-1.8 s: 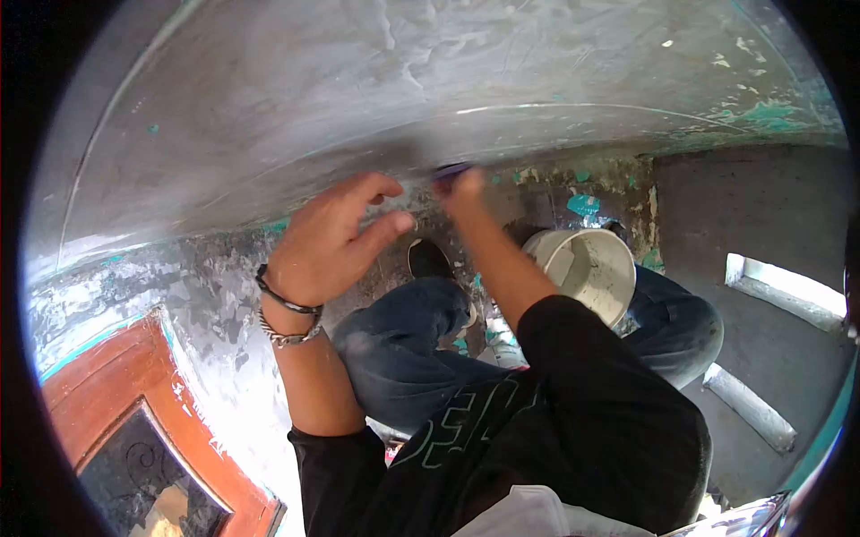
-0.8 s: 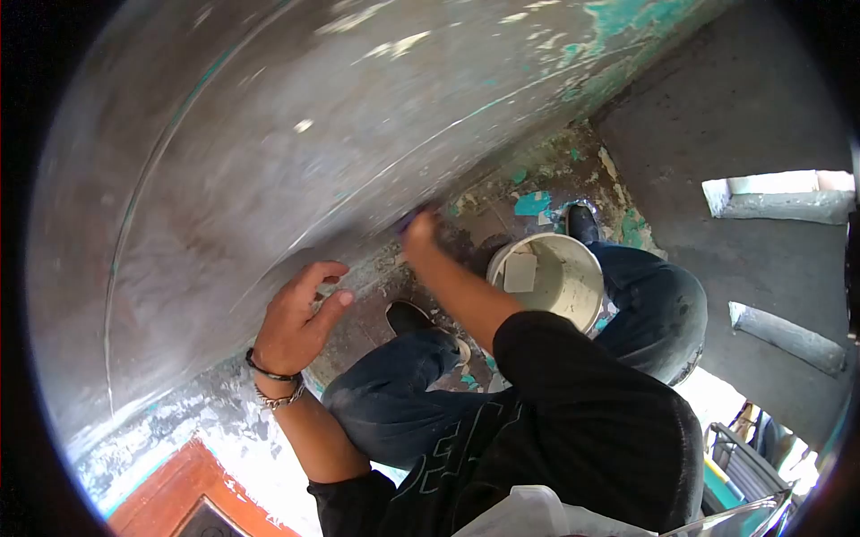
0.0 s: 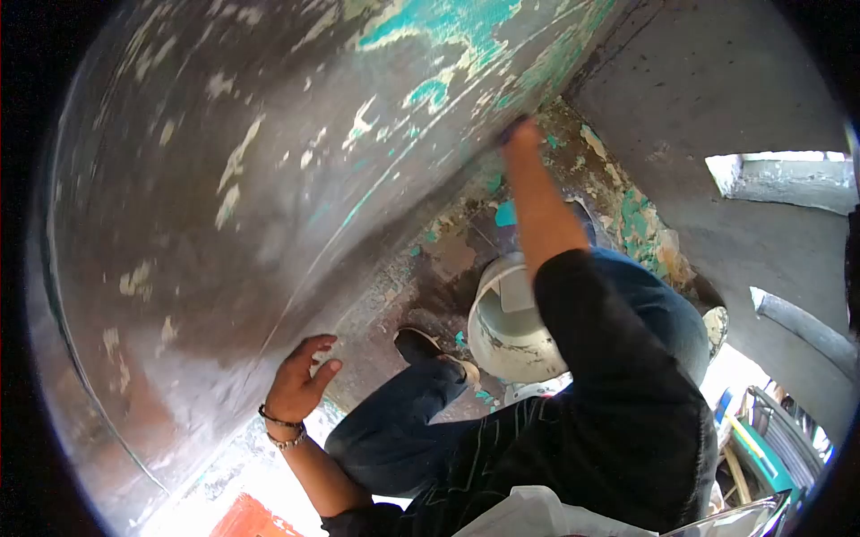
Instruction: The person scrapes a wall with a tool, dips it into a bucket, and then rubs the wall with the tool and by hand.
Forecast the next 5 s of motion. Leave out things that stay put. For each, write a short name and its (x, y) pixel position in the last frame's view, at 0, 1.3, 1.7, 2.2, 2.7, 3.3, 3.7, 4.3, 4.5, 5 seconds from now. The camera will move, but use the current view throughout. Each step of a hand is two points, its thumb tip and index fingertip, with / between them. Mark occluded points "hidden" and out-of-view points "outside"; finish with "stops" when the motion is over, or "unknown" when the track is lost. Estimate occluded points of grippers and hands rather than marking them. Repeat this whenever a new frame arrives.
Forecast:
red sandpaper pad with purple edge: (511, 130) (356, 294) (444, 245) (673, 276) (663, 302) (583, 284) (554, 276) (573, 253) (567, 274) (565, 269)
white plastic water bucket: (517, 320) (517, 320) (517, 320) (534, 320) (556, 296) (578, 284) stops
left hand: (338, 363)/(331, 340) (337, 388)/(322, 367) (357, 364)/(347, 340) (487, 326)/(471, 289) (515, 258)/(515, 239) (561, 242)/(570, 216) (545, 331)/(550, 280) (517, 306)/(502, 243) (544, 320)/(535, 256) (557, 316)/(556, 251)
right hand: (521, 108)/(504, 99) (360, 276)/(353, 280) (457, 216)/(430, 222) (714, 264)/(664, 240) (689, 298)/(652, 267) (569, 274)/(565, 277) (544, 287)/(546, 271) (562, 259)/(564, 241) (561, 271)/(564, 251) (556, 274)/(562, 255)

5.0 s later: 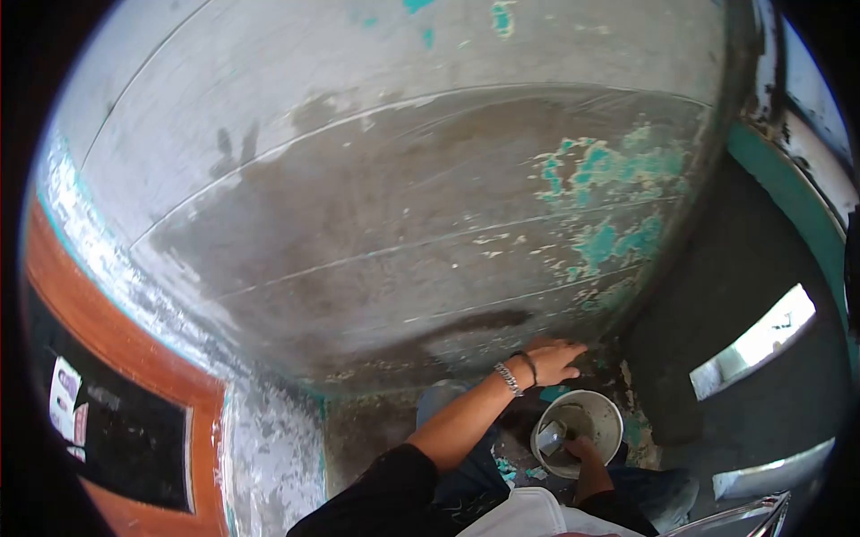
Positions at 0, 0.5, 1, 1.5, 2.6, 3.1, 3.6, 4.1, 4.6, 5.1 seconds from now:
red sandpaper pad with purple edge: (567, 446) (589, 422) (575, 76) outside (668, 15) (640, 42) (575, 423) (592, 405) (614, 377) (644, 335)
left hand: (575, 374)/(584, 347) (565, 368)/(571, 342) (529, 346)/(528, 320) (518, 353)/(518, 330) (519, 366)/(521, 342) (528, 368)/(531, 344) (512, 374)/(513, 350) (533, 382)/(537, 359) (538, 384)/(543, 365) (556, 363)/(558, 342)
right hand: (560, 444)/(569, 438) (581, 417)/(590, 414) (562, 100)/(585, 55) (485, 21)/outside (658, 22)/(678, 9) (620, 57)/(639, 30) (576, 418)/(572, 423) (545, 439)/(546, 436) (547, 430)/(550, 426) (642, 345)/(641, 321)

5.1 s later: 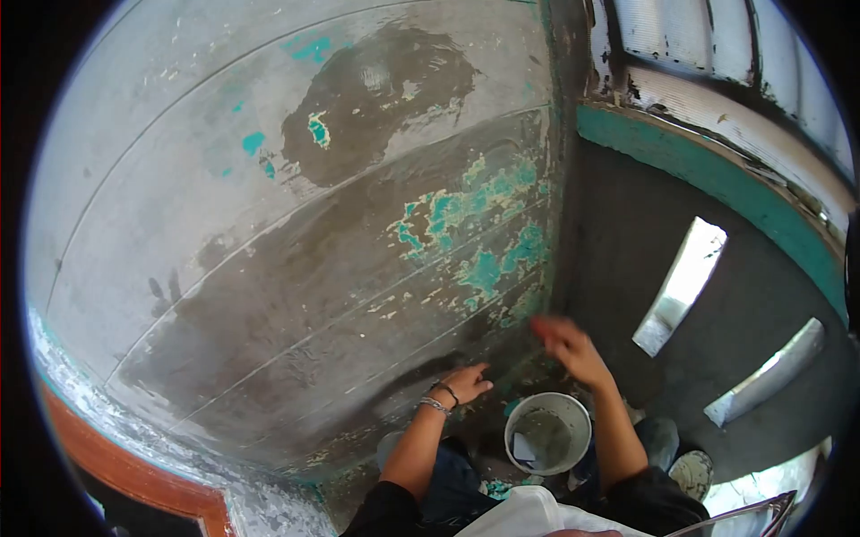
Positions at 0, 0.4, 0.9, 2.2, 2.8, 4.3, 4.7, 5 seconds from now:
red sandpaper pad with purple edge: (547, 332) (437, 104) (497, 10) (535, 197) (540, 436) (544, 157) (521, 66) (522, 71)
left hand: (490, 382)/(486, 364) (465, 396)/(462, 375) (467, 406)/(465, 382) (489, 405)/(489, 385) (478, 403)/(477, 381) (490, 402)/(486, 381) (470, 402)/(466, 381) (478, 406)/(475, 388)
right hand: (547, 341)/(540, 321) (433, 127)/(444, 87) (486, 21)/outside (534, 203)/(544, 178) (538, 425)/(531, 422) (527, 163)/(549, 145) (516, 76)/(528, 54) (499, 23)/(523, 7)

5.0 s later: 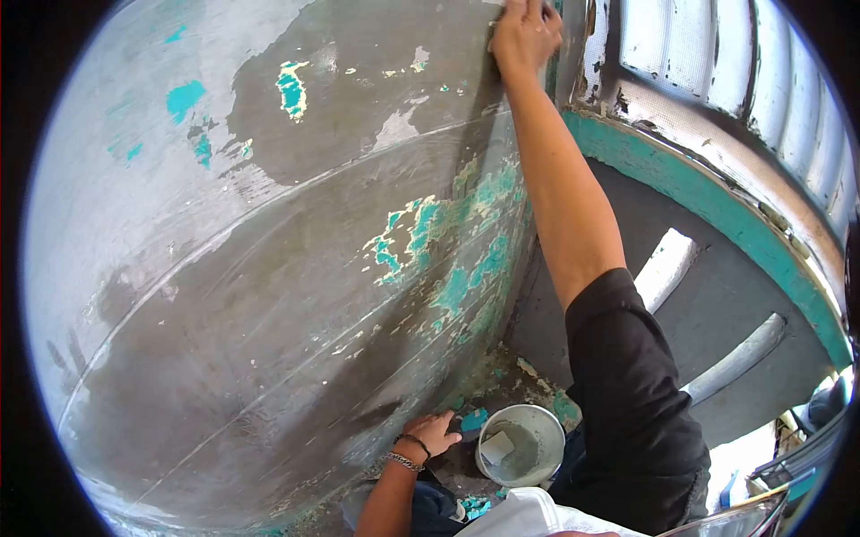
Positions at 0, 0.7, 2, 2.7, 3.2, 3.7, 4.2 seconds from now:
red sandpaper pad with purple edge: (529, 67) (527, 80) (514, 208) (529, 113) hidden hidden hidden
right hand: (516, 10)/(543, 0) (519, 92)/(539, 70) (505, 216)/(523, 194) (524, 123)/(538, 106) (525, 76)/(538, 61) unknown

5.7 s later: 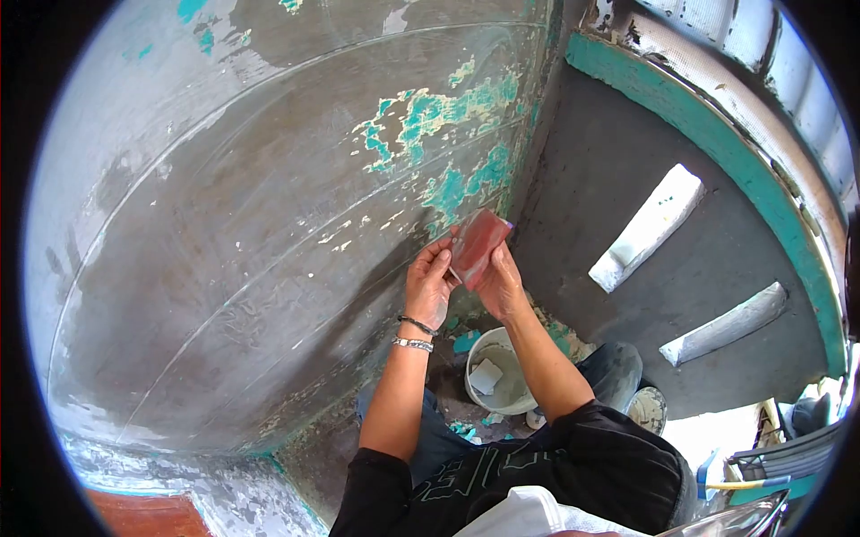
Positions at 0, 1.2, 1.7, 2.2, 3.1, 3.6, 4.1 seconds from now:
red sandpaper pad with purple edge: (478, 246) (484, 253) (491, 256) (489, 265) (485, 262) (563, 63) outside
left hand: (445, 247)/(450, 237) (466, 255)/(455, 239) (472, 257)/(464, 245) (468, 253)/(464, 247) (456, 249)/(460, 248) (465, 251)/(447, 226) (484, 259)/(467, 228)
right hand: (501, 245)/(478, 217) (500, 254)/(502, 239) (499, 257)/(506, 244) (498, 260)/(504, 253) (498, 275)/(492, 260) (572, 68)/(573, 74) outside

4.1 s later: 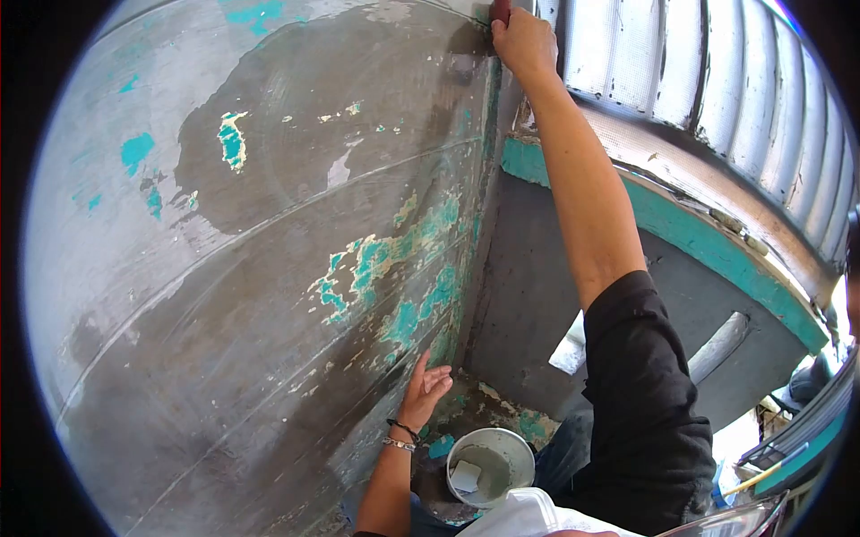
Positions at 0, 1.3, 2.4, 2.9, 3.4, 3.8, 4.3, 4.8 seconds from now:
red sandpaper pad with purple edge: (500, 13) (483, 102) (490, 436) (490, 454) (529, 185) (504, 14) (506, 42) (481, 163)
left hand: (446, 379)/(425, 350) (455, 387)/(437, 357) (445, 395)/(443, 400) (438, 408)/(435, 407) (458, 427)/(452, 415) (447, 413)/(438, 399) (442, 410)/(435, 397) (443, 424)/(437, 409)
right hand: (499, 18)/(513, 16) (481, 114)/(487, 109) (500, 432)/(492, 432) (491, 446)/(492, 444) (543, 179)/(543, 175) (504, 16)/(519, 13) (504, 45)/(517, 44) (476, 179)/(484, 170)

